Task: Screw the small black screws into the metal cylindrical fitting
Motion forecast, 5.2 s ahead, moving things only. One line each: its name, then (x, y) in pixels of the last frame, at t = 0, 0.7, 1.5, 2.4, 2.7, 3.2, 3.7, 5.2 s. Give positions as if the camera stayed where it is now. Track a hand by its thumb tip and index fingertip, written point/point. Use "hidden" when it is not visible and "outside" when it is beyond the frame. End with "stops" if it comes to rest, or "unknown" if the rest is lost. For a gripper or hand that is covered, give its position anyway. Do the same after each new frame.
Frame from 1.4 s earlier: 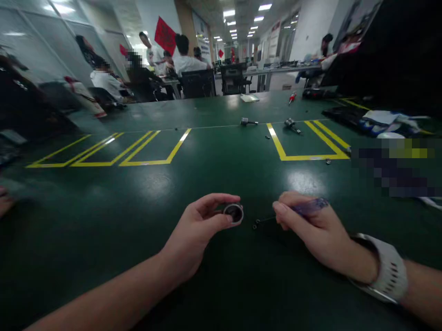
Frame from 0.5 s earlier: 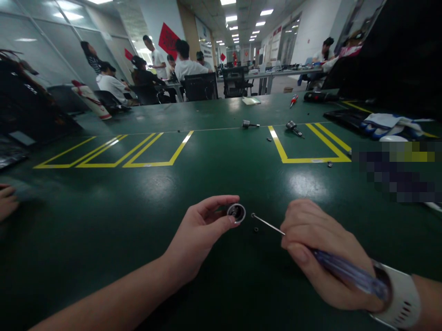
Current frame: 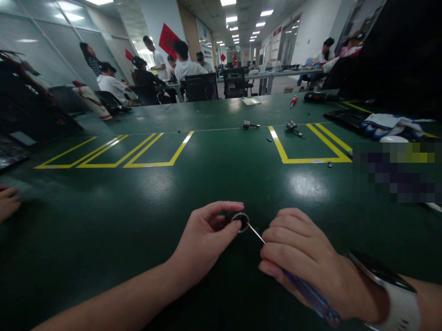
metal cylindrical fitting: (240, 222) (235, 219) (236, 213) (239, 227) (238, 226) (237, 226) (237, 226) (228, 182)
purple-handled screwdriver: (294, 279) (313, 219) (289, 240) (297, 283) (297, 288) (296, 286) (293, 288) (265, 193)
left hand: (246, 224)/(246, 208) (239, 220)/(242, 205) (240, 216)/(237, 201) (242, 224)/(245, 217) (238, 223)/(246, 216) (238, 223)/(246, 216) (237, 225)/(246, 217) (235, 183)/(231, 185)
right hand: (261, 263)/(262, 263) (288, 213)/(291, 238) (271, 237)/(274, 251) (262, 271)/(261, 269) (262, 279)/(264, 275) (261, 275)/(261, 272) (256, 275)/(257, 271) (248, 191)/(244, 193)

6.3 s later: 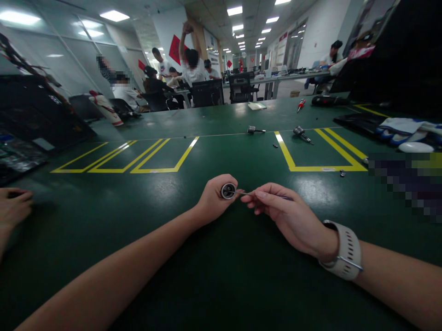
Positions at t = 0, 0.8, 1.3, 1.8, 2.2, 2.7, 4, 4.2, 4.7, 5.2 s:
metal cylindrical fitting: (228, 190) (228, 189) (229, 191) (234, 200) (236, 200) (235, 197) (235, 196) (235, 196) (236, 198) (229, 191)
purple-handled screwdriver: (266, 196) (269, 195) (263, 195) (262, 198) (263, 198) (264, 199) (276, 201) (282, 197) (275, 208) (264, 197)
left hand: (242, 191)/(234, 195) (241, 190)/(233, 193) (242, 194)/(235, 196) (244, 200)/(239, 204) (241, 199)/(240, 201) (239, 197)/(240, 200) (239, 196)/(239, 198) (240, 196)/(239, 198) (241, 197)/(240, 200) (243, 193)/(235, 195)
right hand: (256, 193)/(251, 196) (260, 192)/(257, 196) (259, 193)/(254, 195) (260, 192)/(260, 198) (264, 191)/(264, 196) (261, 192)/(260, 198) (266, 190)/(268, 202) (274, 185)/(271, 199) (257, 203)/(253, 212) (259, 192)/(254, 198)

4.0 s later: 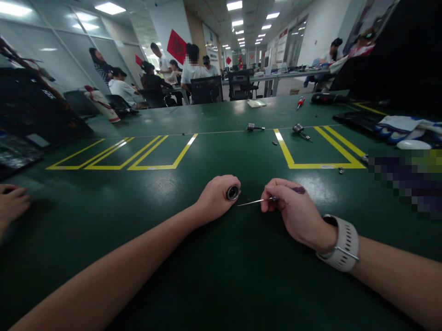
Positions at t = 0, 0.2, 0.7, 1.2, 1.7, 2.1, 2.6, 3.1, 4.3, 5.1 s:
purple-handled screwdriver: (274, 198) (280, 194) (273, 204) (262, 194) (263, 194) (263, 193) (263, 195) (268, 194) (272, 203) (264, 193)
right hand: (264, 186)/(266, 199) (272, 181)/(269, 195) (254, 199)/(251, 209) (257, 189)/(252, 195) (257, 188)/(255, 196) (261, 186)/(258, 193) (258, 189)/(257, 196) (264, 185)/(264, 194) (252, 199)/(250, 210) (258, 186)/(255, 194)

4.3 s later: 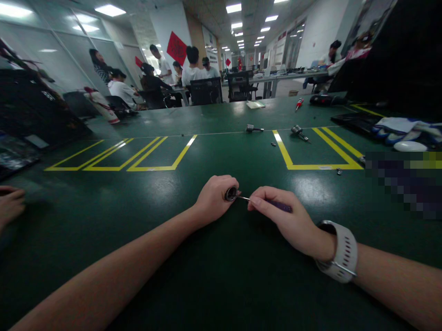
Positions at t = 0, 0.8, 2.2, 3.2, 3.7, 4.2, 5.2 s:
metal cylindrical fitting: (231, 194) (229, 193) (222, 182) (202, 175) (226, 219) (231, 220) (243, 234)
purple-handled screwdriver: (271, 204) (264, 194) (270, 190) (253, 250) (290, 248) (300, 250) (331, 293)
small black ring screw: hidden hidden (226, 222) hidden hidden hidden (261, 262)
left hand: (239, 193)/(234, 197) (237, 193)/(233, 196) (234, 185)/(227, 184) (213, 169)/(209, 170) (249, 228)/(244, 221) (245, 230)/(242, 209) (250, 243)/(248, 218)
right hand: (252, 200)/(250, 211) (257, 187)/(254, 195) (271, 178)/(272, 189) (246, 261)/(231, 267) (277, 261)/(262, 256) (288, 262)/(278, 258) (295, 283)/(297, 302)

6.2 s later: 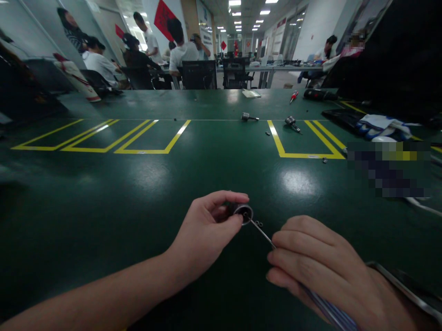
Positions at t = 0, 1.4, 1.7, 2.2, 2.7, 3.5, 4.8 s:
metal cylindrical fitting: (242, 213) (242, 216) (241, 216) (244, 204) (242, 192) (243, 201) (243, 216)
purple-handled screwdriver: (307, 289) (302, 295) (308, 290) (308, 196) (303, 202) (338, 275) (391, 161)
small black ring screw: (258, 222) (258, 222) (258, 222) (258, 222) (258, 222) (261, 208) hidden
left hand: (251, 216)/(251, 201) (250, 218)/(252, 206) (249, 214)/(250, 202) (252, 215)/(247, 192) (247, 197)/(244, 184) (250, 203)/(250, 193) (250, 214)/(254, 207)
right hand: (272, 273)/(276, 280) (269, 271)/(272, 279) (279, 276)/(276, 281) (286, 192)/(277, 192) (284, 195)/(283, 217) (295, 254)/(288, 259) (371, 158)/(375, 162)

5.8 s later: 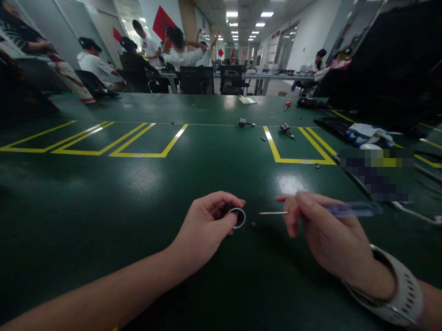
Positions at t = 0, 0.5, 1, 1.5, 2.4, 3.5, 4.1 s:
metal cylindrical fitting: (236, 217) (235, 204) (240, 200) (246, 211) (242, 219) (235, 186) (231, 180)
purple-handled screwdriver: (328, 211) (294, 208) (299, 233) (305, 264) (295, 280) (302, 202) (284, 189)
small black ring screw: (253, 224) (253, 224) (252, 208) hidden hidden hidden hidden
left hand: (241, 214)/(245, 208) (242, 212)/(236, 193) (244, 207)/(240, 188) (250, 217)/(245, 200) (245, 215)/(248, 209) (240, 196)/(243, 183) (243, 185)/(234, 185)
right hand: (297, 196)/(288, 226) (270, 199)/(273, 227) (272, 218)/(272, 239) (270, 248)/(266, 258) (261, 255)/(258, 264) (287, 188)/(266, 200) (266, 183)/(259, 191)

